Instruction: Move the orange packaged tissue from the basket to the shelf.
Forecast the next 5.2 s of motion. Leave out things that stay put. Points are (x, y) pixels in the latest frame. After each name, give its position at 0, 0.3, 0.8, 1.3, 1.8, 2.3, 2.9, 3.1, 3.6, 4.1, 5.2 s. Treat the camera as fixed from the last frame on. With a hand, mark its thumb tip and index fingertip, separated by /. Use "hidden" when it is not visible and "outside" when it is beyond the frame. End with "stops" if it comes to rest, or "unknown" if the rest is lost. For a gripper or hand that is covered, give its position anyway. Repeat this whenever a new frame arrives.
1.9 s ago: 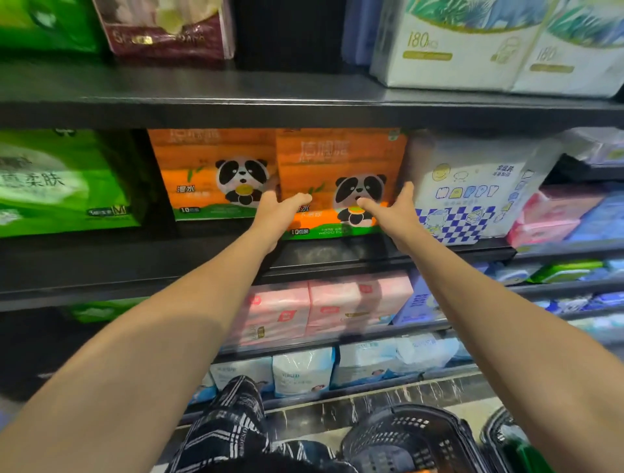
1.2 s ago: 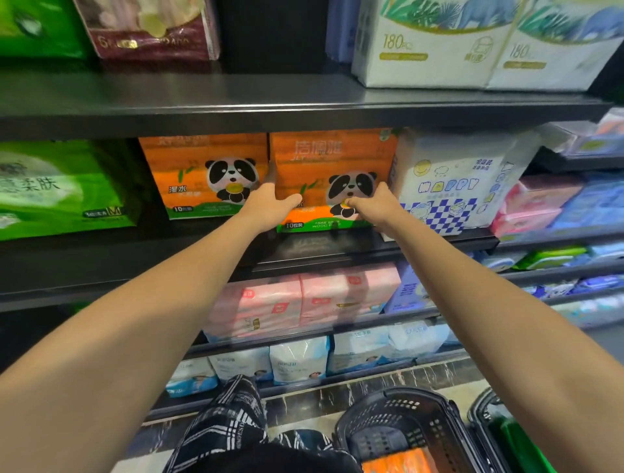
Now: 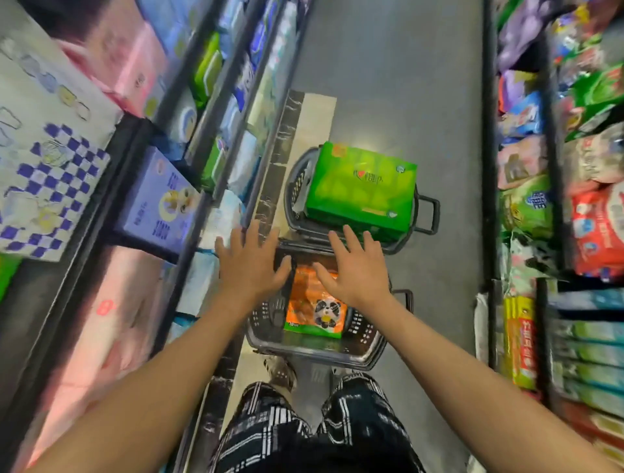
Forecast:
orange panda tissue pack: (316, 302) (316, 302) (317, 294) (319, 297) (319, 288) (310, 264) (254, 259) (225, 282) (63, 468) outside outside
left hand: (285, 259)/(271, 231) (300, 281)/(290, 261) (294, 299)/(282, 289) (311, 290)/(298, 292) (301, 276)/(283, 278) (280, 255)/(267, 243) (202, 258)/(176, 239) (162, 301)/(132, 284) outside outside outside
right hand: (315, 263)/(332, 233) (322, 290)/(338, 274) (327, 304)/(344, 298) (332, 294)/(340, 302) (344, 279)/(354, 288) (356, 243)/(371, 251) (302, 229)/(309, 213) (266, 238)/(270, 222) (33, 430)/(38, 383) outside outside

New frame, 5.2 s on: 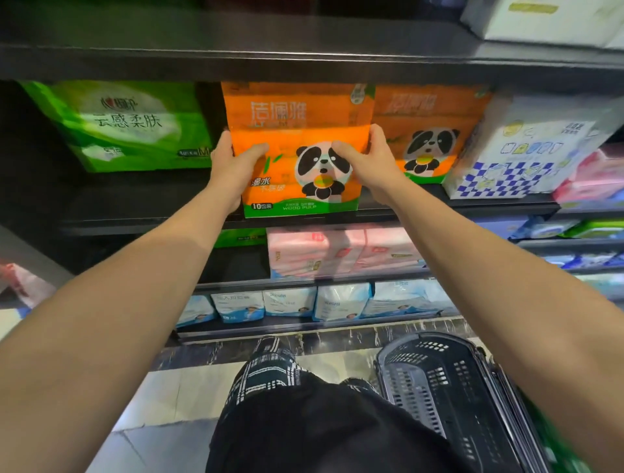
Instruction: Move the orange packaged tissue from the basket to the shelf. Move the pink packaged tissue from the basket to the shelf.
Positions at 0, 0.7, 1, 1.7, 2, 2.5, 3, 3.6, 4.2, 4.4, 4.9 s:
orange panda tissue pack: (299, 149) (291, 137) (297, 138) (298, 139) (306, 142) stops
left hand: (269, 140)/(251, 135) (270, 131)/(237, 125) (269, 141)/(249, 137) (267, 146)/(249, 159) (251, 142)/(233, 151) (349, 199)/(329, 177) (544, 320)/(520, 284) outside outside outside outside
right hand: (331, 141)/(353, 132) (325, 135)/(348, 136) (336, 143)/(348, 146) (327, 152)/(358, 155) (343, 161)/(365, 145) (409, 200)/(425, 182) (602, 354)/outside outside outside outside outside

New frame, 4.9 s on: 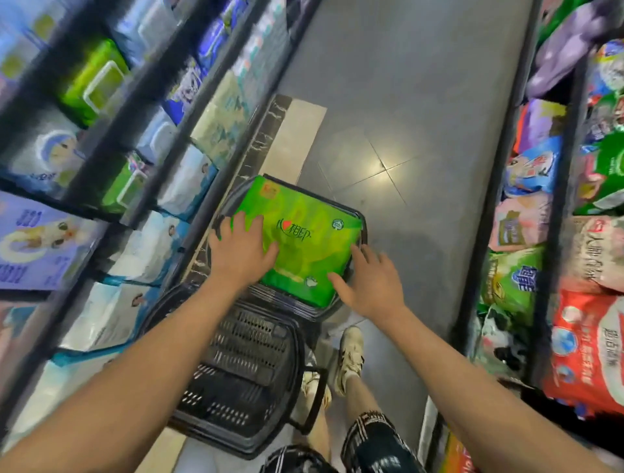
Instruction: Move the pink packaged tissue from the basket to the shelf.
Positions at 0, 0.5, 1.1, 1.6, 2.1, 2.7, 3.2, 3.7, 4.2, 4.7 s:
large green tissue pack: (295, 239) (294, 236) (298, 216) (272, 221) (87, 367) outside hidden hidden hidden hidden
left hand: (276, 244)/(259, 218) (265, 217)/(233, 209) (247, 209)/(213, 205) (174, 222)/(160, 211) outside unknown
right hand: (330, 270)/(355, 252) (323, 252)/(353, 249) (352, 218)/(377, 207) (377, 193)/(410, 162) (200, 229)/(219, 200) outside unknown

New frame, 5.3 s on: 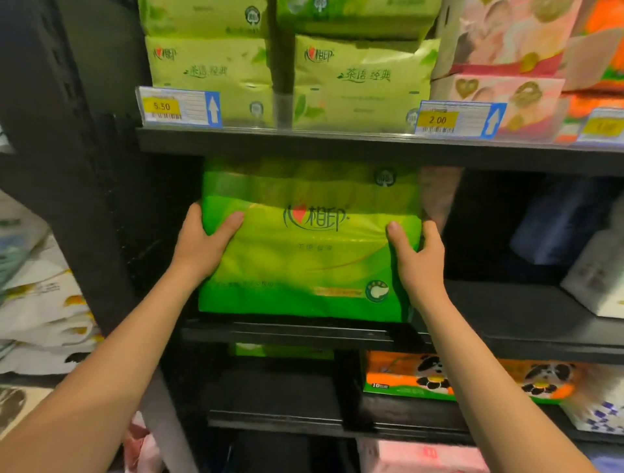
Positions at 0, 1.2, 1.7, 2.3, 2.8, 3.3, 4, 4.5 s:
large green tissue pack: (310, 237) (292, 220) (284, 214) stops
left hand: (237, 214)/(221, 206) (238, 213)/(203, 196) (241, 219)/(208, 194) (243, 245)/(231, 228) (304, 315)/(301, 284) outside unknown
right hand: (391, 223)/(399, 229) (358, 229)/(375, 225) (336, 233)/(358, 216) (348, 249)/(369, 261) (363, 335)/(397, 310) outside unknown

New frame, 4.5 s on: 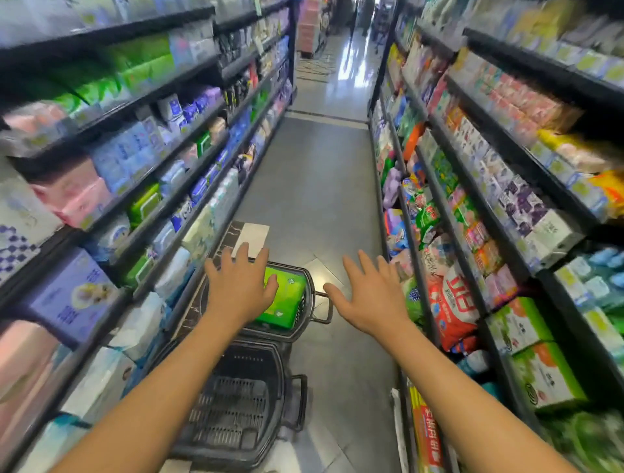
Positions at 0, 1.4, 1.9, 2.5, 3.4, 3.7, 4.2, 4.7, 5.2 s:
large green tissue pack: (279, 297) (279, 297) (265, 293) (271, 259) (235, 266) (156, 438) hidden hidden hidden
left hand: (273, 277)/(261, 254) (243, 282)/(230, 277) (241, 281)/(223, 286) (245, 247)/(230, 265) (199, 319)/(155, 369) outside unknown
right hand: (328, 285)/(346, 258) (290, 288)/(302, 292) (286, 296)/(297, 297) (295, 244)/(300, 245) (249, 218)/(236, 207) (171, 330)/(147, 305) outside unknown

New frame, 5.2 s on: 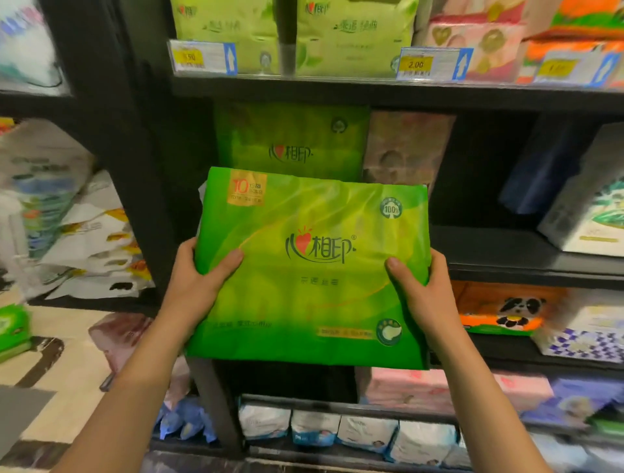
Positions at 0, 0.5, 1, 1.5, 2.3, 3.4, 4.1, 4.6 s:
large green tissue pack: (312, 266) (301, 192) (304, 171) (302, 174) (300, 171) (278, 166) stops
left hand: (234, 251)/(209, 237) (239, 177)/(214, 166) (255, 169)/(227, 152) (242, 171)/(235, 170) (241, 174)/(221, 163) (253, 203)/(228, 178) (284, 234)/(276, 217) outside
right hand: (391, 261)/(412, 246) (374, 191)/(400, 178) (364, 172)/(382, 164) (359, 182)/(378, 175) (360, 187)/(386, 175) (334, 201)/(361, 184) (372, 260)/(405, 234) outside

